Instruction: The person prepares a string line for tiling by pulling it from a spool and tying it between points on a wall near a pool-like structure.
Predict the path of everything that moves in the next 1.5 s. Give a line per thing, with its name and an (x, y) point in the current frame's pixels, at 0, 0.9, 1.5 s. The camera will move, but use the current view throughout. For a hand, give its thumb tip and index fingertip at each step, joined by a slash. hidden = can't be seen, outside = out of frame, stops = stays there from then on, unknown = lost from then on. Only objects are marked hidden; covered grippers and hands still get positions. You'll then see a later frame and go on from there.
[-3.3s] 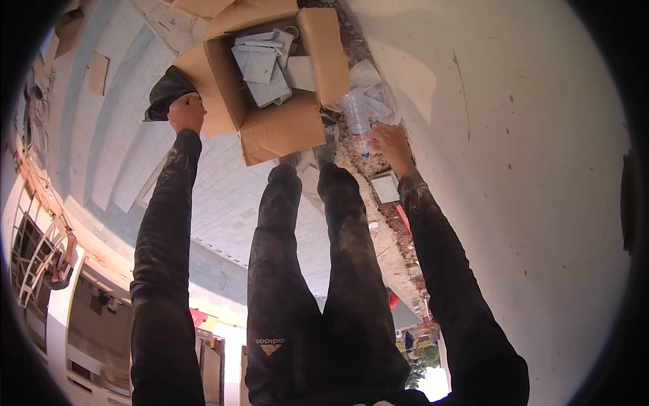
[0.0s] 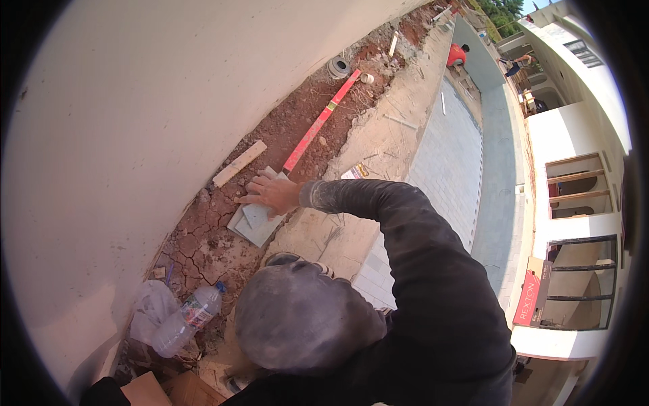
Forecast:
stack of pale gray tile pieces: (258, 213) (190, 304) outside
right hand: (273, 220)/(242, 198) (217, 292)/(188, 279) outside

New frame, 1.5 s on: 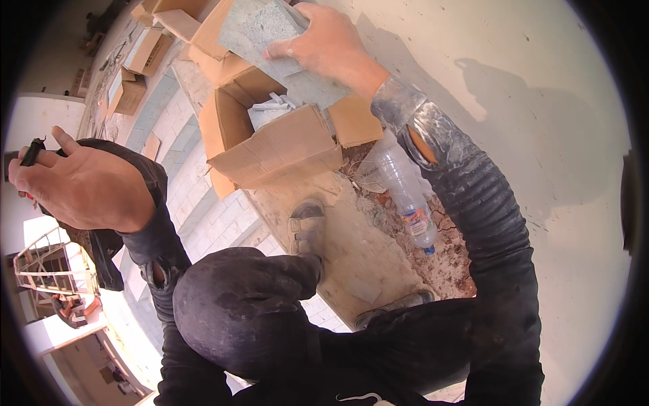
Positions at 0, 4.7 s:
right hand: (272, 55)/(292, 26) (492, 320)/(491, 318)

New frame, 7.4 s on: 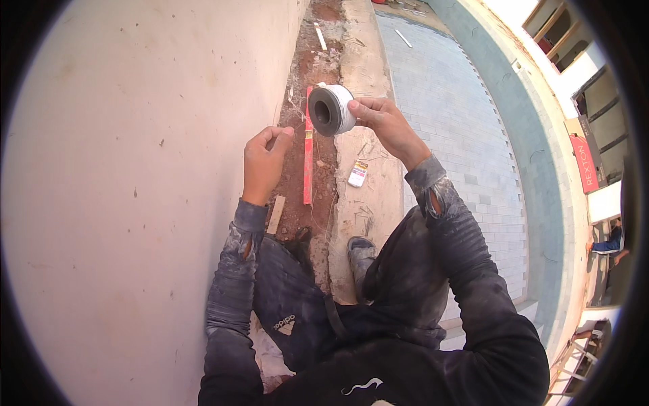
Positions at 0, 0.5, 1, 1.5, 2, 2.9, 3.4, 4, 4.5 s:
dark spool of white string: (331, 110) (288, 96) (233, 44) (179, 24) (225, 41) (158, 3) outside outside outside
left hand: (291, 131)/(292, 139) (273, 81)/(280, 80) (217, 36)/(217, 32) (96, 39)/outside (235, 26)/(192, 13) outside unknown
right hand: (348, 104)/(342, 110) (338, 84)/(330, 85) (291, 111)/(288, 121) (448, 21)/(423, 15) (447, 73)/(434, 71) (448, 115)/(440, 118) (424, 138)/(422, 135) (267, 28)/(243, 32) (376, 11)/(363, 12)

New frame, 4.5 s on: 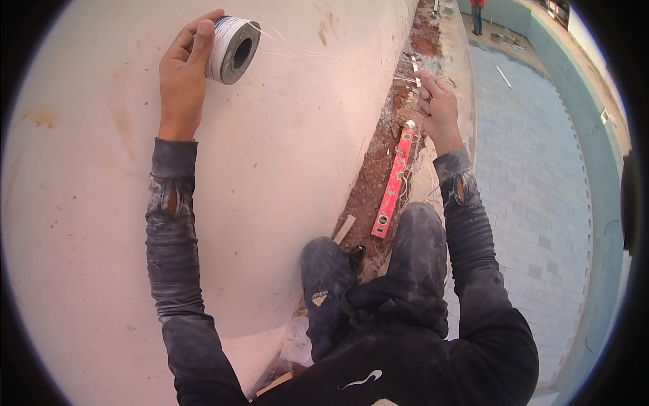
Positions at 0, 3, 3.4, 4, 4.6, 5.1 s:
dark spool of white string: (232, 50) hidden hidden (232, 66) (219, 57) (210, 46)

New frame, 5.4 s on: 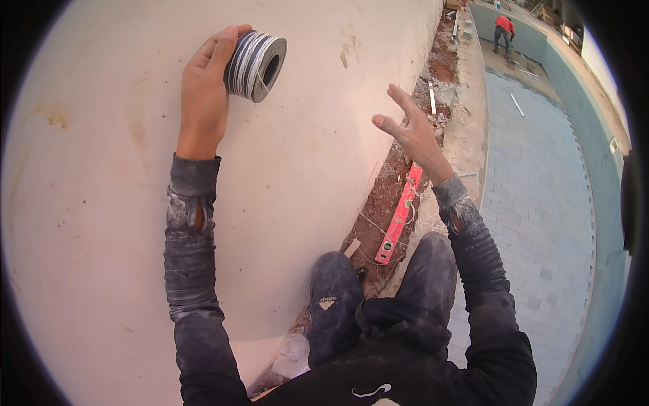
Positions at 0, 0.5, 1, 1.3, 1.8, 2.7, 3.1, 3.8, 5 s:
dark spool of white string: (256, 67) (248, 76) (228, 63) (228, 55) (255, 70) (353, 129) (370, 132) (390, 172) (365, 232)
left hand: (226, 31)/(250, 29) (233, 32)/(249, 32) (197, 31)/(212, 24) (196, 27)/(211, 23) (247, 34)/(246, 29) (347, 92)/(358, 82) (376, 136)/(371, 105) (394, 142)/(397, 122) (361, 226)/(355, 212)
right hand: (380, 120)/(398, 92) (462, 109)/(451, 120) (518, 177)/(509, 182) (499, 194)/(499, 202) (329, 101)/(316, 94) (379, 133)/(374, 140) (401, 124)/(398, 132) (413, 165)/(408, 163) (380, 244)/(381, 247)

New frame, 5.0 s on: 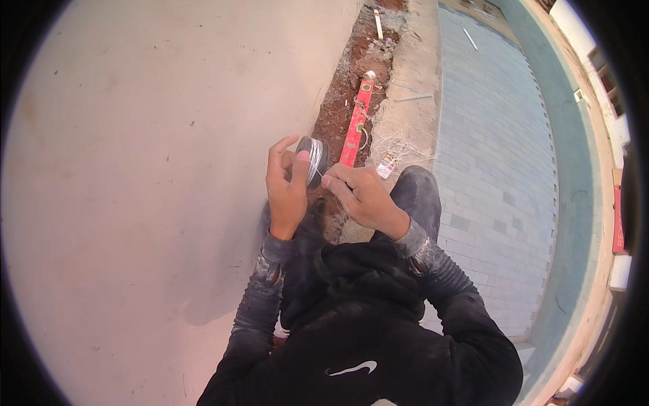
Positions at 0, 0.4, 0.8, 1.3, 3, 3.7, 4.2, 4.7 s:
dark spool of white string: (311, 162) (353, 217) (311, 187) (317, 172) (310, 171) (217, 95) outside hidden
left hand: (306, 156)/(296, 140) (361, 249)/(370, 230) (330, 211)/(315, 189) (292, 172)/(301, 160) (304, 173)/(304, 174) (176, 99)/(191, 78) unknown
right hand: (332, 174)/(334, 177) (349, 126)/(348, 136) (349, 135)/(347, 144) (330, 210)/(328, 213) (329, 196)/(328, 204) (344, 196)/(343, 209) unknown

